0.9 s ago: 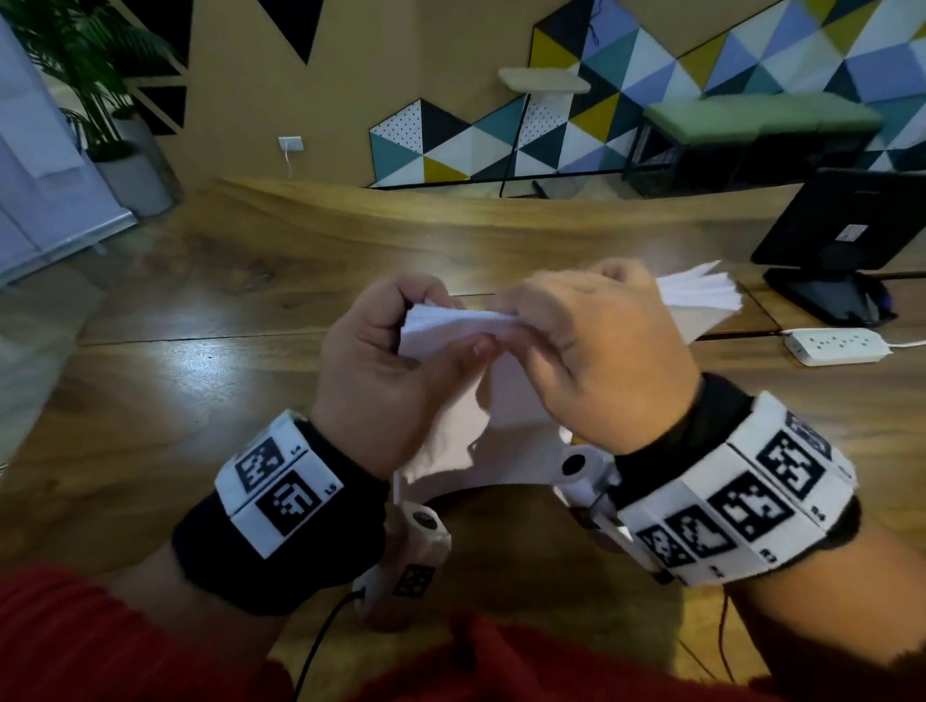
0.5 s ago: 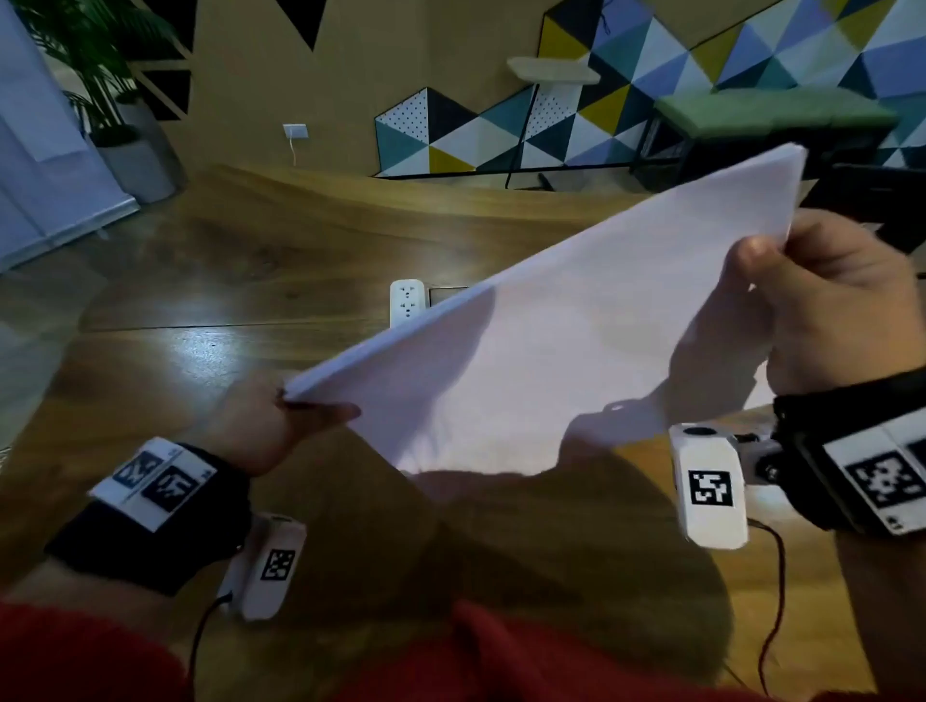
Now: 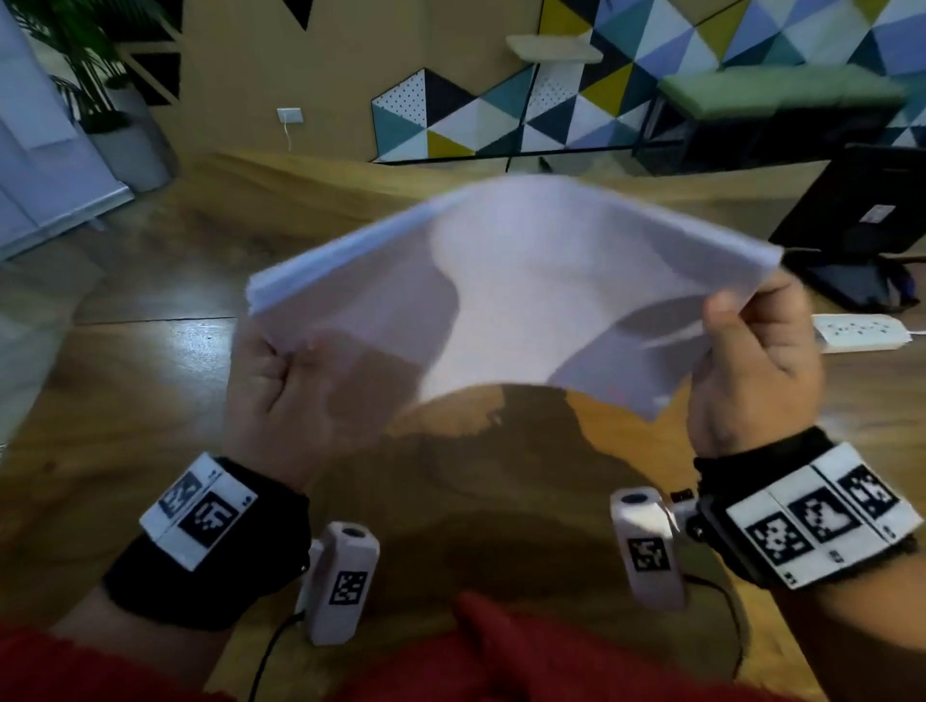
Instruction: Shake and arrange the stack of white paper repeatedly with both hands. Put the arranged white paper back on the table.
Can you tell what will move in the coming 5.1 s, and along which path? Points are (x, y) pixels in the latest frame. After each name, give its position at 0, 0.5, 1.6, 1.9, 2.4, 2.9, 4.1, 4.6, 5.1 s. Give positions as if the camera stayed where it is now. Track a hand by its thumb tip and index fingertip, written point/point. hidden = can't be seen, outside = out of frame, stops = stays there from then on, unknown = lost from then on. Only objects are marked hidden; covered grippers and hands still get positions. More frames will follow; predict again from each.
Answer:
stack of white paper: (509, 297) (480, 404) (471, 421) (469, 418) (468, 415) (478, 353) (483, 448) (486, 473) (484, 473)
left hand: (324, 339)/(340, 327) (341, 419)/(353, 409) (311, 426)/(321, 409) (314, 376)/(312, 391) (349, 379)/(359, 375) (346, 375)/(332, 360) (421, 414)/(407, 419) (406, 446)/(396, 438) (410, 462)/(409, 458)
right hand: (706, 289)/(730, 284) (676, 388)/(643, 362) (628, 391)/(650, 343) (627, 387)/(628, 371) (574, 382)/(601, 308) (586, 339)/(582, 342) (555, 414)/(560, 414) (567, 431)/(562, 428) (572, 431)/(568, 434)

